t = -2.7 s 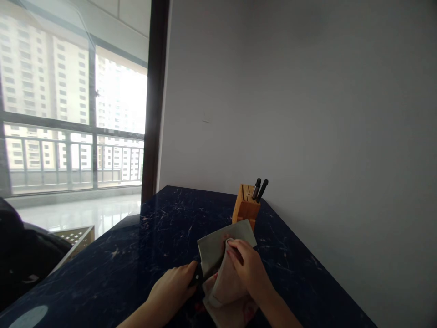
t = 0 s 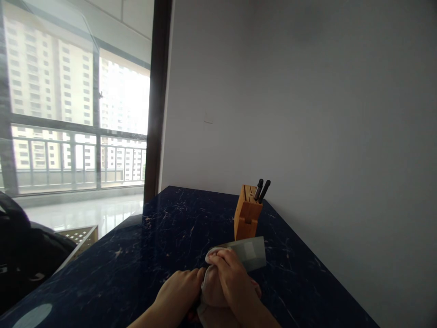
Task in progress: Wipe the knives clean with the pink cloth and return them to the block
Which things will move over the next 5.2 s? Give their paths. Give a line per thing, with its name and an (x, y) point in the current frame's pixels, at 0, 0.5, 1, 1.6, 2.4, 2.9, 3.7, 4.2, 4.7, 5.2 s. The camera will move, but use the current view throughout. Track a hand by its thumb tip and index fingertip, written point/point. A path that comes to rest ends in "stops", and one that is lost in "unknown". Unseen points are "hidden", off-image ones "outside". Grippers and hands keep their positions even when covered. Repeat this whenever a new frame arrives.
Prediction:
steel cleaver with black handle: (234, 257) (236, 259) (228, 246) (226, 243) (226, 248) (229, 253) (226, 251) (228, 250) (225, 254) (215, 253)
pink patterned cloth: (223, 293) (223, 294) (222, 301) (228, 291) (241, 288) (243, 288) (241, 290) (241, 288) (239, 292) (238, 294)
left hand: (197, 284)/(205, 281) (196, 286)/(202, 286) (196, 283)/(200, 278) (200, 282)/(201, 275) (196, 282)/(201, 272) (192, 279)/(202, 270) (192, 284)/(199, 275) (188, 274)/(199, 265) (197, 279)/(197, 276) (193, 275)/(185, 273)
right hand: (220, 262)/(208, 256) (224, 263)/(210, 258) (224, 267)/(212, 268) (241, 249)/(231, 246) (260, 244)/(253, 240) (261, 243)/(255, 237) (256, 246)/(249, 244) (255, 244)/(249, 238) (252, 249)/(245, 246) (248, 255)/(242, 253)

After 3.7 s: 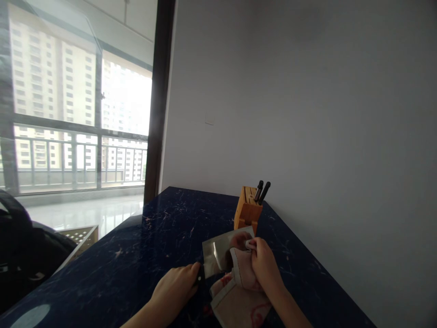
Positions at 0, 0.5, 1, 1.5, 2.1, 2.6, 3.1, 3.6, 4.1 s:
steel cleaver with black handle: (226, 252) (228, 252) (225, 255) (215, 254) (207, 251) (212, 256) (213, 262) (215, 263) (217, 265)
pink patterned cloth: (241, 292) (241, 290) (238, 293) (238, 295) (238, 298) (231, 300) (233, 301) (238, 297) (238, 300)
left hand: (192, 284)/(199, 276) (188, 275)/(199, 266) (197, 280)/(197, 277) (193, 276)/(185, 273) (188, 270)/(177, 271) (196, 272)/(184, 275) (195, 277)/(182, 278) (197, 277)/(189, 273) (199, 287)/(192, 274)
right hand: (256, 248)/(249, 245) (255, 245)/(249, 239) (251, 251)/(245, 247) (248, 256)/(242, 255) (250, 262)/(243, 261) (230, 269)/(222, 266) (232, 268)/(226, 273) (240, 258)/(236, 264) (238, 264)/(235, 271)

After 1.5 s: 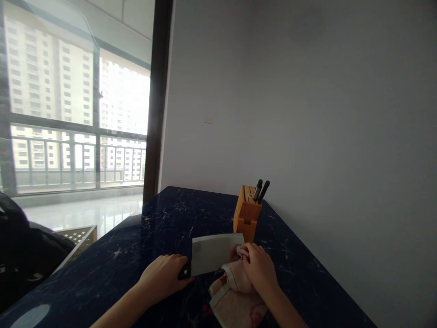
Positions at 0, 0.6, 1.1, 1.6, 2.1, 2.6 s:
steel cleaver with black handle: (214, 253) (207, 250) (212, 255) (213, 262) (214, 262) (216, 264)
left hand: (192, 275)/(185, 273) (187, 270)/(176, 271) (195, 272)/(183, 274) (194, 277)/(182, 278) (196, 276)/(188, 272) (198, 286)/(191, 273)
right hand: (248, 255)/(242, 254) (249, 261)/(243, 260) (229, 268)/(221, 265) (232, 267)/(225, 272) (239, 257)/(235, 263) (237, 263)/(234, 270)

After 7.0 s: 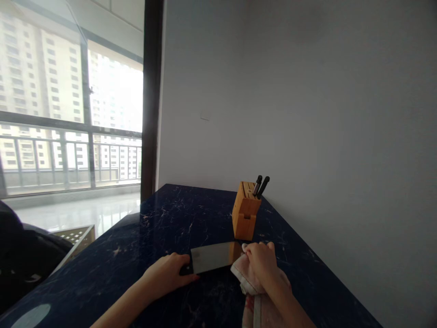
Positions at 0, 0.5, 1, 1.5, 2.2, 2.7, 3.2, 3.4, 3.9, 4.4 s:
steel cleaver with black handle: (213, 257) (202, 216) (172, 214) (169, 238) (160, 240) (161, 244) (155, 248) (168, 249) (169, 257) (170, 265)
pink patterned cloth: (256, 285) (247, 285) (251, 287) (251, 287) (240, 272) (253, 265) (257, 262) (260, 264) (252, 261) (252, 262)
left hand: (196, 274)/(188, 272) (187, 235)/(184, 254) (198, 245)/(207, 242) unknown
right hand: (247, 248)/(245, 253) (238, 251)/(233, 260) (207, 269)/(208, 264) (211, 279)/(220, 274) (243, 292)/(233, 265) (228, 269)/(222, 258) (240, 244)/(240, 249) (233, 242)/(232, 245) (220, 260)/(211, 250) (218, 254)/(215, 255)

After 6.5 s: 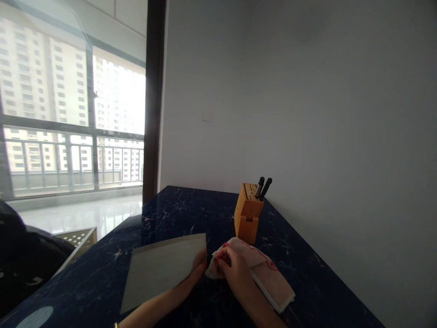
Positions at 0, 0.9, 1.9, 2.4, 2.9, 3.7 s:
steel cleaver with black handle: (170, 265) (169, 258) hidden hidden (170, 262) (166, 254)
pink patterned cloth: (255, 269) (257, 269) (257, 270) (258, 269) (262, 271) (264, 270)
left hand: (209, 260)/(214, 254) (202, 256)/(193, 283) unknown
right hand: (221, 260)/(217, 259) (222, 259)/(217, 261) (222, 263)/(220, 262) (227, 256)/(223, 256) (236, 251)/(233, 252) (234, 252)/(231, 251)

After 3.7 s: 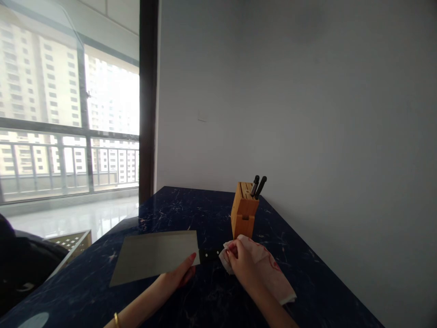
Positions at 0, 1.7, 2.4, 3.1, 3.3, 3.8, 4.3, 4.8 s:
steel cleaver with black handle: (162, 254) (162, 259) (158, 258) (167, 276) (164, 271) (157, 257) (159, 265) (163, 271)
left hand: (194, 250)/(187, 280) (196, 254)/(190, 284) (193, 251)/(185, 282) (210, 261)/(215, 251) unknown
right hand: (230, 251)/(228, 250) (229, 246)/(227, 245) (230, 246)/(228, 244) (216, 258)/(214, 259) (221, 249)/(220, 251) (234, 238)/(233, 240) (224, 250)/(222, 253) (221, 254)/(218, 256)

